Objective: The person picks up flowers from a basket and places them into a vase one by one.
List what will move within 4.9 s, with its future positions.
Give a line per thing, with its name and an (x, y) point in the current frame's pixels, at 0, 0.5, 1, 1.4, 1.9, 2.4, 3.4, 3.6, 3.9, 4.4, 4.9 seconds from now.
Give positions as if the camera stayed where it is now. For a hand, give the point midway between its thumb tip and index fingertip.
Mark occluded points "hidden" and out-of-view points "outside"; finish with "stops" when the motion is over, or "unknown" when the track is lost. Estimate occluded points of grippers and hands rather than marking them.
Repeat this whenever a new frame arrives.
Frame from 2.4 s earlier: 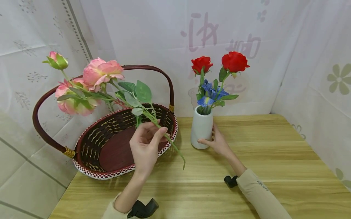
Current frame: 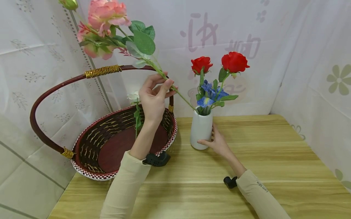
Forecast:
pink flower sprig with bud: (133, 49) (151, 52) (163, 58) (168, 63) (176, 65) (181, 73) stops
left hand: (165, 77) (175, 77) (182, 82) (184, 86) (189, 90) (192, 98) (189, 93) (190, 93) (191, 93) (192, 92) (189, 94)

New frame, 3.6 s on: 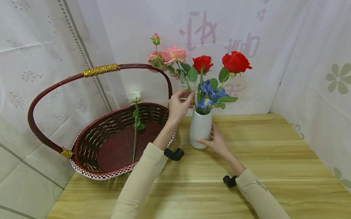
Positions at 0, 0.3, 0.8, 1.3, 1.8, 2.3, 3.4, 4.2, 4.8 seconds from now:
left hand: (189, 93) (191, 93) (192, 92) (189, 94) (181, 98) (170, 103) (145, 105) (129, 106) (122, 114)

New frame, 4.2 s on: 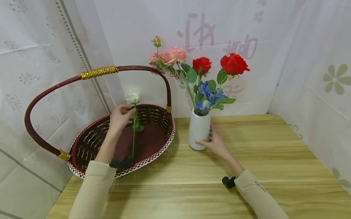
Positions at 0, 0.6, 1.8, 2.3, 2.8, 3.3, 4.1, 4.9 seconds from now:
white rose with stem: (135, 124) (135, 124) (136, 125) (136, 124) (134, 121) (131, 115) (128, 109) (130, 110)
left hand: (127, 108) (120, 116) (131, 128) (131, 126) (128, 123) (125, 117) (122, 109) (125, 111)

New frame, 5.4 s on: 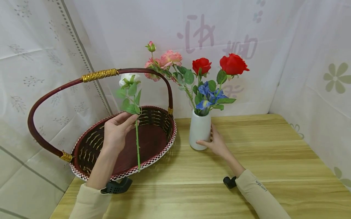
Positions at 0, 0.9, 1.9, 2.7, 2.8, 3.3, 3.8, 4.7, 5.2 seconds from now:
white rose with stem: (135, 113) (140, 116) (156, 118) (145, 99) (142, 96) (137, 84) (136, 80) (163, 84) (169, 86)
left hand: (130, 114) (135, 121) (154, 128) (152, 108) (151, 106) (149, 96) (151, 89) (171, 91) (175, 93)

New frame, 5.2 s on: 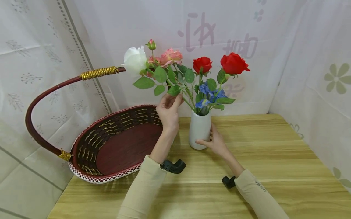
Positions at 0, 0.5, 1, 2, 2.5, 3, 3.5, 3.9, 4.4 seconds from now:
white rose with stem: (169, 85) (179, 84) (183, 91) (186, 97) (187, 98) (188, 99) stops
left hand: (176, 92) (184, 94) (187, 102) (189, 109) (190, 110) (189, 109) (189, 111) (188, 113) unknown

